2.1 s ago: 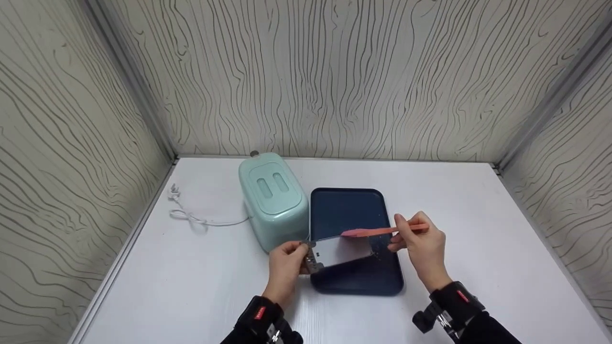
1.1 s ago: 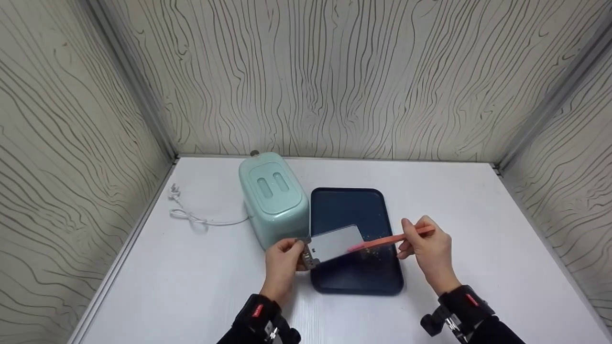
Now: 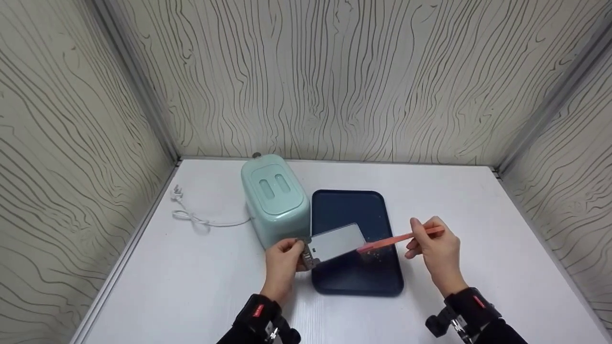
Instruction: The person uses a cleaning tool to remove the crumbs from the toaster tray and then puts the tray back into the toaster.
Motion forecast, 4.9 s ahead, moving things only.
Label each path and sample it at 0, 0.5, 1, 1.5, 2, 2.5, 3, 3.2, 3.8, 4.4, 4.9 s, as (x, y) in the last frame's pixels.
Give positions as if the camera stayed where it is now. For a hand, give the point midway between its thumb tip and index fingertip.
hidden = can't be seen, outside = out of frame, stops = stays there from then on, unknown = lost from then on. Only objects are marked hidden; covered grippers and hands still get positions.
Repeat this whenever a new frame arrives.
metal toaster crumb tray: (334, 245) (339, 252) (344, 260) (346, 261) (342, 257) (341, 254) (339, 254) stops
orange brush with pink bristles: (392, 240) (380, 220) (345, 227) (345, 229) (363, 225) (380, 224) (385, 224) (388, 224) (394, 225) (391, 218) (363, 224)
left hand: (312, 252) (319, 254) (322, 257) (324, 258) (323, 256) (321, 256) stops
right hand: (422, 235) (405, 220) (370, 221) (369, 220) (384, 217) (400, 216) (405, 217) (407, 219) (412, 220) (413, 214) (389, 215)

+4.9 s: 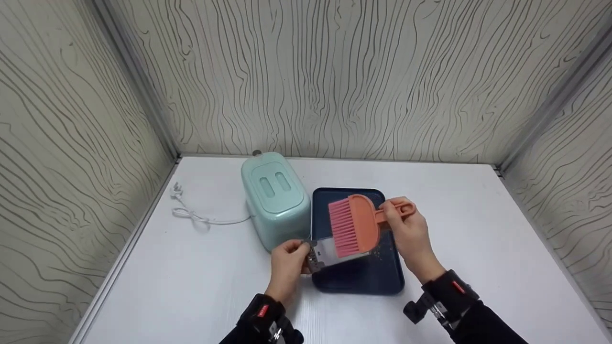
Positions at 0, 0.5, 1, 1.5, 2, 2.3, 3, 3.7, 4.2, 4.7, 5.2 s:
metal toaster crumb tray: (335, 253) (316, 257) (313, 258) (323, 254) (334, 251) stops
orange brush with pink bristles: (363, 223) (350, 234) (348, 239) (358, 237) (373, 233) (377, 234) (383, 234) (391, 231) (396, 227) (391, 222) (382, 222)
right hand: (390, 214) (377, 222) (371, 227) (380, 226) (393, 224) (397, 224) (403, 225) (409, 224) (417, 221) (416, 218) (411, 222)

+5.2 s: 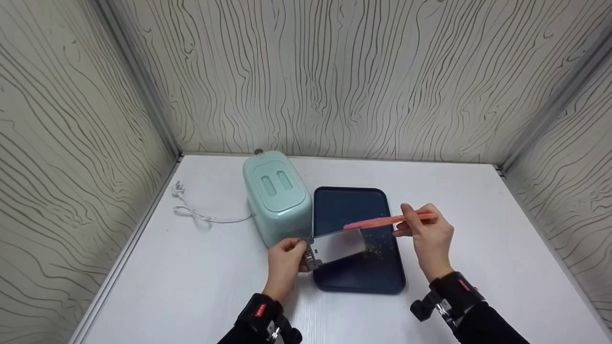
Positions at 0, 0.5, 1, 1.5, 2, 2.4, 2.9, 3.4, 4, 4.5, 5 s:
orange brush with pink bristles: (383, 222) (381, 230) (384, 238) (389, 237) (400, 228) (432, 223) (455, 232) (457, 233) (452, 239) stops
right hand: (413, 221) (411, 227) (413, 231) (416, 231) (426, 226) (454, 227) (478, 240) (477, 255) (470, 265) (468, 269) (468, 256)

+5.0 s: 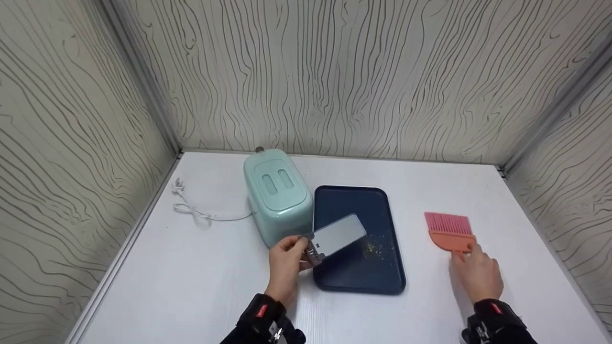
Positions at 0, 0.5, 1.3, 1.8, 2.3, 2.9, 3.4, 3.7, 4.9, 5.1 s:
metal toaster crumb tray: (336, 237) (345, 231) (351, 226) (353, 224) (357, 223) (349, 222) (345, 225) (345, 226) (339, 232) (339, 233)
left hand: (316, 248) (328, 245) (336, 243) (339, 245) (343, 249) (353, 264) (361, 271) (359, 271) (268, 188) (266, 188)
right hand: (468, 257) (407, 238) (356, 258) (352, 259) (354, 262) (367, 256) (373, 254) (372, 255) (368, 259) (367, 260)

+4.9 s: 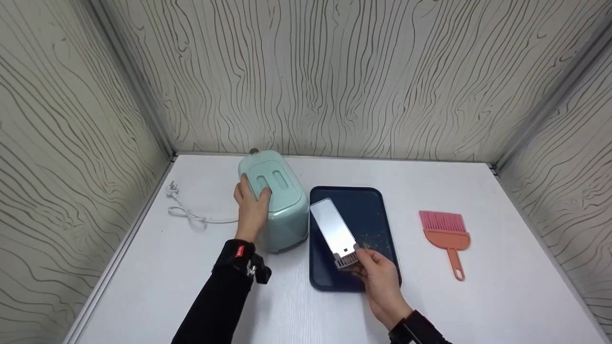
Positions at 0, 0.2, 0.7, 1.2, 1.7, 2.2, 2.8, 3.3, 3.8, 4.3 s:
metal toaster crumb tray: (335, 232) (334, 233) (331, 240) (315, 260) (302, 272) (295, 275) (291, 271) (288, 264) (287, 262) (286, 260)
right hand: (364, 258) (362, 259) (358, 267) (344, 285) (329, 296) (322, 299) (314, 296) (309, 287) (307, 282) (305, 276)

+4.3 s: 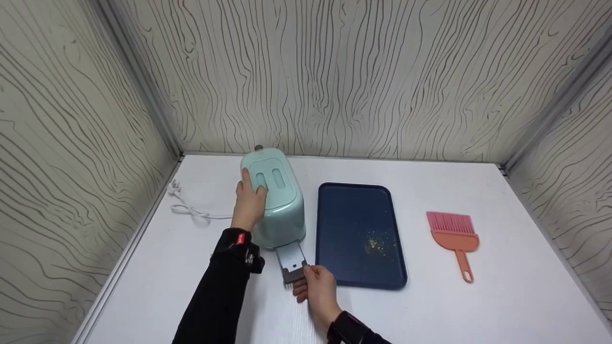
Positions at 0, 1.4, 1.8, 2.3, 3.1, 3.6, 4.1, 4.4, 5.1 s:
metal toaster crumb tray: (292, 260) (285, 253) (285, 252) stops
right hand: (310, 276) (302, 259) (301, 257) (300, 254) (301, 249) (301, 250) (299, 251) (299, 251) (302, 247)

